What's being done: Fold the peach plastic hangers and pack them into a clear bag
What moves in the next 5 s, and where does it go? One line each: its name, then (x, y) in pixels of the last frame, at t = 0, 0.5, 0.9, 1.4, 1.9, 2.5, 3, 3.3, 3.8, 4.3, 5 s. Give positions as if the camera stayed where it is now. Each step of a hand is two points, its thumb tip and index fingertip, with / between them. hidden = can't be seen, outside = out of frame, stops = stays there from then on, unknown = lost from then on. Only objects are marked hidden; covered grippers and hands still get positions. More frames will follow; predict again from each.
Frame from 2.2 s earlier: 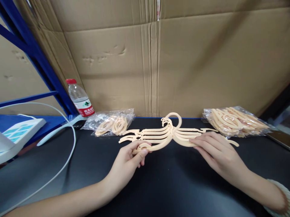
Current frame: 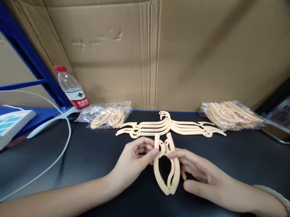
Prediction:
peach folding plastic hanger: (166, 166) (167, 165) (167, 164) (165, 158) (165, 156) (164, 149) stops
peach folding plastic hanger: (169, 128) (169, 128) (169, 128) (169, 128) (169, 128) (169, 128) (169, 128) (172, 123) (177, 112) (173, 115) (167, 122)
left hand: (161, 149)/(158, 148) (159, 147)/(157, 144) (164, 197)/(169, 157) (162, 179)/(169, 153) (162, 176)/(170, 152) (160, 165)/(166, 145) (151, 149)/(156, 138) (150, 151)/(157, 141) (145, 139)/(146, 139) (144, 136)/(137, 123) (145, 135)/(145, 130)
right hand: (184, 184)/(169, 159) (178, 173)/(169, 147) (182, 185)/(166, 163) (183, 174)/(166, 158) (182, 174)/(165, 156) (179, 165)/(164, 145) (191, 139)/(184, 131) (192, 133)/(188, 132) (199, 128)/(197, 127) (197, 132)/(194, 129) (202, 131)/(196, 128)

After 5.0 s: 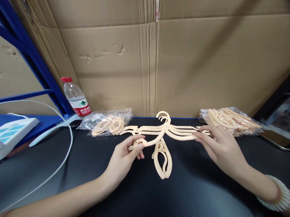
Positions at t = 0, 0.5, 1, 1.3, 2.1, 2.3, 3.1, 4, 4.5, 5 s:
peach folding plastic hanger: (163, 160) (163, 160) (163, 160) (163, 160) (163, 160) (163, 160) (163, 160) (162, 156) (160, 152) (160, 152)
peach folding plastic hanger: (165, 131) (165, 133) (164, 131) (172, 157) (171, 167) (171, 166) (176, 189) (181, 156) (178, 154) (177, 154)
left hand: (145, 143)/(146, 137) (145, 143)/(145, 139) (145, 142)/(144, 137) (146, 143)/(142, 139) (159, 158)/(155, 158) (160, 160)/(155, 161) (172, 172)/(169, 177) (165, 213)/(173, 167) (164, 207)/(171, 164) (165, 206)/(172, 163)
right hand: (201, 137)/(195, 135) (209, 138)/(193, 134) (197, 139)/(196, 132) (200, 134)/(199, 130) (187, 177)/(171, 159) (188, 179)/(172, 160) (189, 211)/(167, 180) (184, 168)/(173, 151) (183, 174)/(168, 156) (183, 180)/(169, 154)

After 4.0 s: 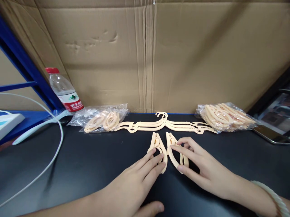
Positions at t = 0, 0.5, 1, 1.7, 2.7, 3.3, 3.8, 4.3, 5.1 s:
peach folding plastic hanger: (165, 125) (165, 125) (165, 125) (165, 124) (171, 114) (166, 119) (162, 127) (162, 127) (163, 130)
left hand: (160, 210)/(169, 164) (159, 204)/(167, 161) (160, 204)/(168, 160) (150, 160)/(154, 151) (142, 145)/(145, 143) (137, 139)/(129, 124) (139, 139)/(139, 132) (140, 139)/(140, 135) (139, 139)/(139, 135)
right hand: (180, 165)/(169, 147) (179, 171)/(164, 153) (178, 176)/(165, 151) (189, 136)/(184, 129) (194, 129)/(192, 129) (194, 134)/(191, 133) (191, 139)/(186, 135) (196, 134)/(191, 133) (199, 134)/(191, 130)

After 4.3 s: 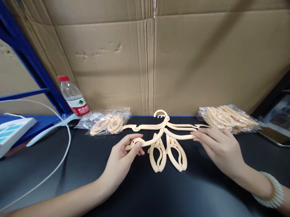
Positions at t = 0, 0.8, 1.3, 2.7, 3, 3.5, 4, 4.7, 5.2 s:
peach folding plastic hanger: (157, 154) (157, 154) (157, 154) (157, 154) (157, 154) (157, 154) (157, 154) (160, 149) (163, 145)
peach folding plastic hanger: (176, 154) (176, 154) (176, 154) (176, 154) (176, 154) (176, 154) (176, 154) (178, 147) (179, 145)
peach folding plastic hanger: (164, 130) (165, 132) (166, 143) (170, 170) (169, 176) (140, 153) (140, 156) (144, 151) (147, 147)
left hand: (143, 141)/(143, 137) (142, 140)/(142, 137) (141, 136)/(134, 128) (163, 164)/(161, 166) (164, 166)/(164, 165) (145, 139)/(140, 144) (143, 140)/(140, 140) (162, 209)/(163, 164) (160, 197)/(166, 163)
right hand: (198, 136)/(193, 135) (200, 136)/(192, 132) (199, 136)/(195, 130) (185, 192)/(169, 170) (186, 204)/(167, 177) (187, 171)/(175, 162) (186, 161)/(178, 160) (183, 204)/(165, 164) unknown

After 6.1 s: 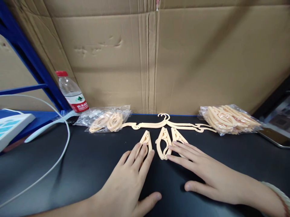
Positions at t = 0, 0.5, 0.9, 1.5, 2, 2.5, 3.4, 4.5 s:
peach folding plastic hanger: (145, 147) (144, 148) (149, 148) (152, 144) (150, 147) stops
peach folding plastic hanger: (166, 122) (166, 122) (166, 122) (166, 122) (166, 122) (168, 117) (160, 124) (162, 128)
left hand: (155, 191)/(155, 152) (155, 186)/(153, 148) (140, 175)/(156, 155) (145, 161)/(155, 148) (144, 154)/(151, 144) (141, 148)/(146, 140) (144, 143)/(145, 137) (143, 142)/(142, 139)

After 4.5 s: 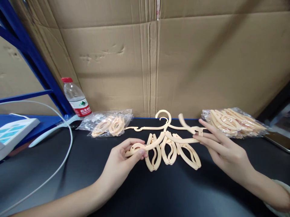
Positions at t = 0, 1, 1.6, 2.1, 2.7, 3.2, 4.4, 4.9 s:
peach folding plastic hanger: (169, 150) (169, 150) (169, 150) (169, 150) (169, 150) (169, 150) (169, 150) (172, 145)
peach folding plastic hanger: (188, 153) (188, 153) (188, 153) (188, 153) (188, 153) (188, 153) (186, 152) (188, 146)
peach folding plastic hanger: (153, 154) (153, 154) (153, 154) (153, 154) (153, 154) (153, 154) (152, 155) (158, 150)
peach folding plastic hanger: (165, 133) (171, 167) (171, 170) (170, 182) (161, 189) (129, 152) (134, 151) (141, 143)
left hand: (146, 148)/(145, 144) (155, 157)/(152, 157) (162, 166)/(158, 168) (163, 168)/(160, 174) (159, 165)/(156, 176) (137, 134)/(133, 143) (158, 185)/(151, 150) (164, 176)/(158, 142)
right hand: (209, 142)/(194, 137) (198, 159)/(194, 153) (195, 203)/(178, 167) outside/(176, 186) outside/(175, 194) (206, 195)/(183, 164) (191, 171)/(180, 147) (186, 177)/(174, 151)

